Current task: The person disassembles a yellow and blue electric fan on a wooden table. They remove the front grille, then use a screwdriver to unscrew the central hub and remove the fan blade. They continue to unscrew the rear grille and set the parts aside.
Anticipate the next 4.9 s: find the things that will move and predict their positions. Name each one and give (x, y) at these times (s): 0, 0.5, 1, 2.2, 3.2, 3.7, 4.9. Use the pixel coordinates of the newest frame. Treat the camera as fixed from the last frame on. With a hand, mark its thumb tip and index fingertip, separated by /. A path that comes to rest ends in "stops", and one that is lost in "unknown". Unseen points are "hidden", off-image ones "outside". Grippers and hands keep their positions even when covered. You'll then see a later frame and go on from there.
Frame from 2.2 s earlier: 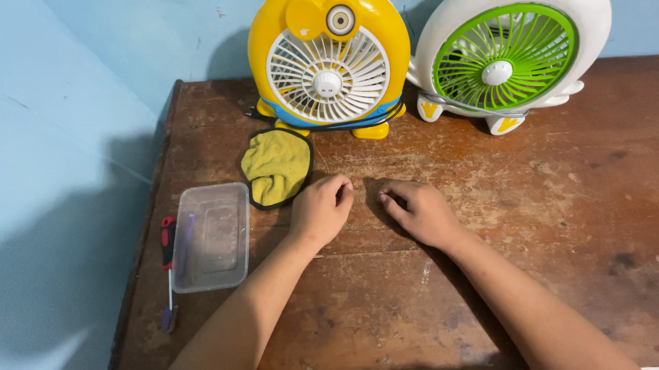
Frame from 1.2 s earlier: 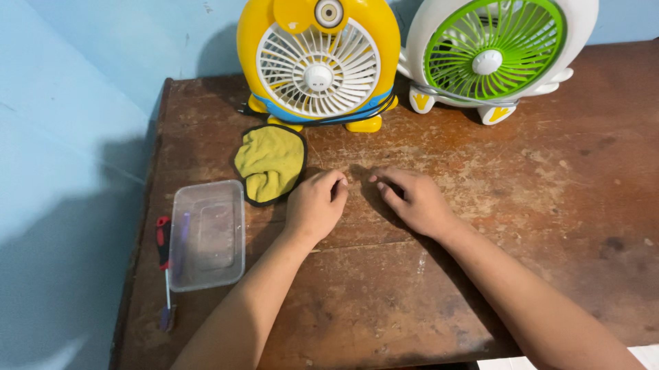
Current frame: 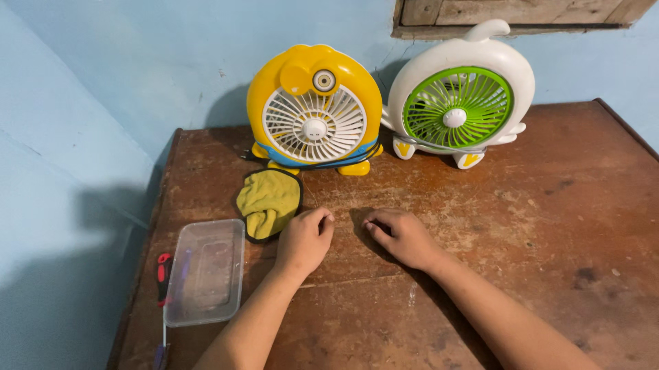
yellow and blue electric fan: (314, 109) (314, 109) (314, 109) (314, 109) (329, 108) (372, 136) (406, 197)
left hand: (331, 219)/(327, 219) (331, 219)/(328, 220) (331, 220)/(327, 220) (263, 151)/(228, 101) (281, 147)/(264, 122) (310, 180)/(292, 150) (262, 236)/(268, 226)
right hand: (369, 227)/(368, 222) (369, 228)/(368, 221) (367, 230)/(366, 224) (370, 155)/(378, 123) (380, 150)/(391, 115) (429, 187)/(438, 148) (451, 242)/(460, 211)

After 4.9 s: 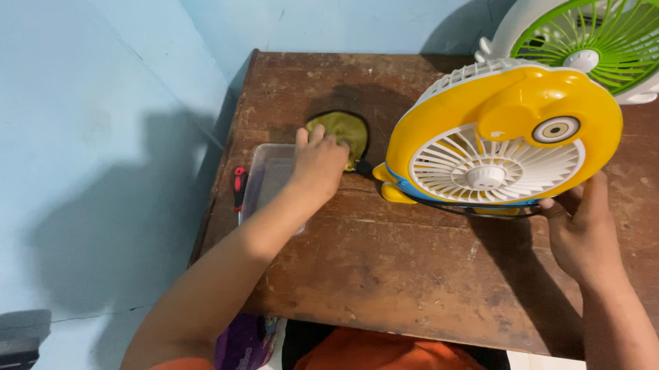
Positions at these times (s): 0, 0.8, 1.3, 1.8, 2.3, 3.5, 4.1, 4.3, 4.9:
yellow and blue electric fan: (499, 142) (367, 137) stops
yellow cleaning cloth: (341, 137) (338, 120) (247, 150) (188, 235) (187, 254) (211, 227) (240, 224) (239, 229) (217, 226)
clear plastic container: (272, 183) (272, 183) (288, 188) (264, 199) (273, 202) stops
red and black screwdriver: (239, 195) (239, 195) (239, 195) (239, 195) (235, 213) (347, 200) (341, 214) (329, 215) (304, 228)
purple toothbrush: (240, 213) (240, 213) (240, 213) (240, 213) (235, 230) (340, 190) (334, 207) (321, 212) (297, 219)
left hand: (332, 164)/(338, 155) (340, 141)/(327, 118) (236, 145)/(240, 128) (184, 223)/(191, 212) (171, 232)/(185, 230) (201, 202)/(217, 203) (255, 201)/(234, 196) (251, 207)/(234, 206) (234, 202)/(219, 205)
right hand: (547, 198)/(568, 164) (374, 240)/(375, 228) (319, 220)/(302, 205) (262, 200)/(237, 193) (241, 209)/(229, 208) (343, 195)/(342, 189) (334, 196)/(339, 201) (327, 189)/(329, 197) (306, 200)/(305, 192)

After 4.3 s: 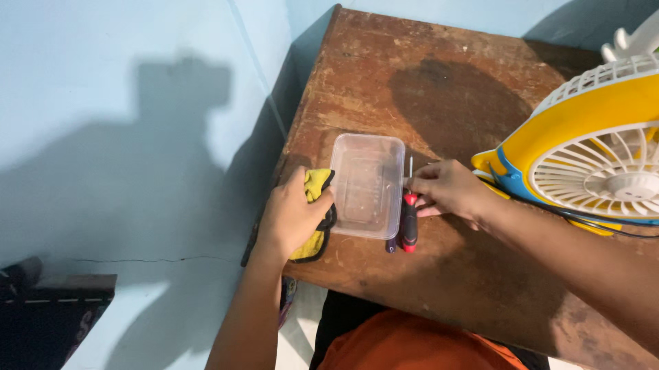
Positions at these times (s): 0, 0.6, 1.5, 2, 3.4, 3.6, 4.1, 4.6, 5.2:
yellow and blue electric fan: (597, 149) (597, 149) (597, 149) (597, 149) outside outside outside outside outside
yellow cleaning cloth: (316, 211) (295, 205) (295, 200) (342, 189) (392, 221) stops
clear plastic container: (366, 186) (366, 186) (348, 195) (368, 199) stops
red and black screwdriver: (409, 212) (382, 222) (401, 217) stops
purple toothbrush: (395, 206) (370, 210) (393, 205) stops
black power cord with plug: (577, 216) (577, 216) (577, 216) (577, 216) (577, 216) (582, 246) (506, 226) (523, 199) (657, 223)
left hand: (331, 190)/(311, 185) (318, 181)/(296, 181) (309, 172)/(302, 157) (343, 165)/(332, 139) (529, 177)/(513, 140) (562, 237)/(545, 228) (565, 266)/(557, 249) (504, 190)/(493, 173) (653, 216)/outside
right hand: (407, 183)/(404, 190) (384, 191)/(378, 181) (390, 193)/(389, 172) (448, 214)/(450, 185) outside outside outside outside outside

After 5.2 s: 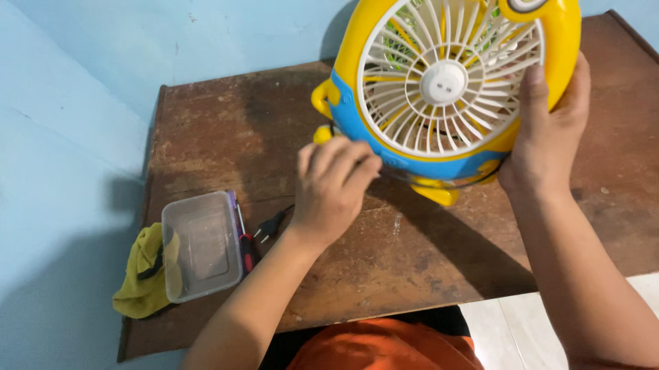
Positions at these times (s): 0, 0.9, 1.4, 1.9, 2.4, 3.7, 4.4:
yellow and blue electric fan: (448, 80) (427, 71) (416, 79) (427, 86) (482, 91) (398, 149) (356, 188)
black power cord with plug: (376, 175) (375, 189) (380, 194) (351, 192) (282, 133) (287, 88) (287, 88)
left hand: (375, 169)/(376, 163) (436, 219)/(457, 206) (462, 198)/(470, 186) (414, 220)/(415, 215) (311, 166)/(305, 145) (314, 134)/(302, 105) (295, 160)/(276, 122)
right hand: (534, 68)/(551, 43) (496, 28)/(511, 11) (464, 32)/(485, 14) (499, 53)/(510, 31) (580, 61)/(559, 51) (471, 111)/(460, 103) (407, 139)/(401, 145)

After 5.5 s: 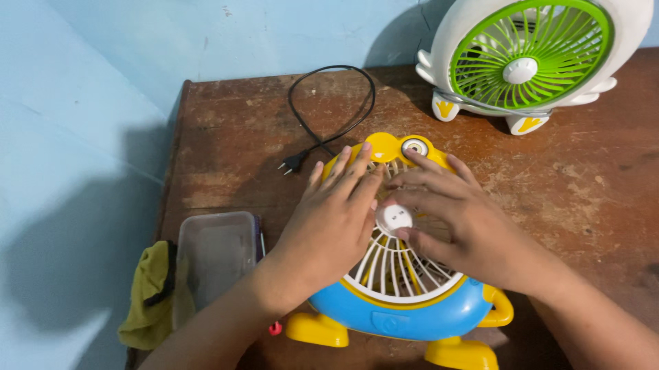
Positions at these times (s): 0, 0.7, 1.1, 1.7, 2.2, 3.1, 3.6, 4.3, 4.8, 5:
white round hub cap: (395, 218) (397, 218) (402, 217) (399, 218) (395, 216) (393, 218) (392, 221) (404, 228) (409, 218) (434, 216)
left hand: (373, 209)/(379, 170) (381, 211)/(377, 166) (388, 214)/(387, 186) (383, 221)/(384, 203) (377, 218)/(380, 203) (377, 213)/(376, 207) (375, 209)/(372, 204) (382, 227)/(378, 215) (406, 241)/(407, 203) (428, 243)/(429, 207)
right hand: (407, 242)/(390, 203) (397, 245)/(397, 198) (405, 246)/(408, 169) (408, 238)/(405, 165) (402, 240)/(400, 166) (408, 246)/(396, 183) (404, 248)/(394, 200) (431, 250)/(411, 182) (417, 249)/(408, 204) (445, 252)/(443, 200)

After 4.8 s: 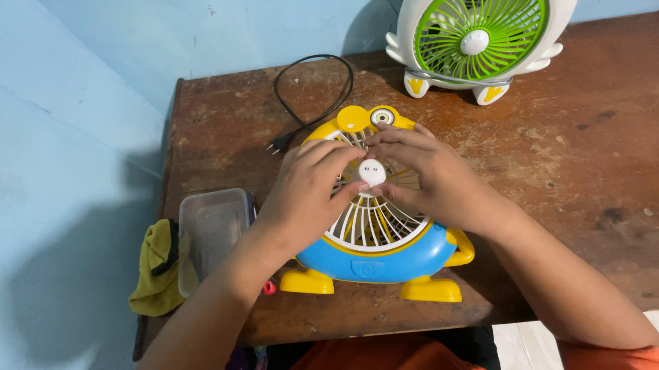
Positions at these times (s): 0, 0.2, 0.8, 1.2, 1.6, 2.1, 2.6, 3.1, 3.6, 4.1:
white round hub cap: (372, 172) (390, 166) (522, 189) (525, 207) (521, 213) stops
left hand: (366, 188)/(364, 153) (383, 185)/(380, 152) (528, 176)/(542, 167) (532, 195)/(541, 183) (528, 205)/(531, 188) (459, 146)/(474, 119) (317, 201)/(314, 175) (318, 211)/(311, 183) (315, 204)/(306, 182) (319, 190)/(312, 168)
right hand: (378, 196)/(366, 156) (400, 193)/(393, 147) (528, 218)/(547, 173) (534, 225)/(542, 195) (525, 226)/(537, 199) (525, 210)/(525, 188) (420, 209)/(416, 168) (411, 209)/(418, 165) (408, 206)/(410, 162) (430, 194)/(418, 158)

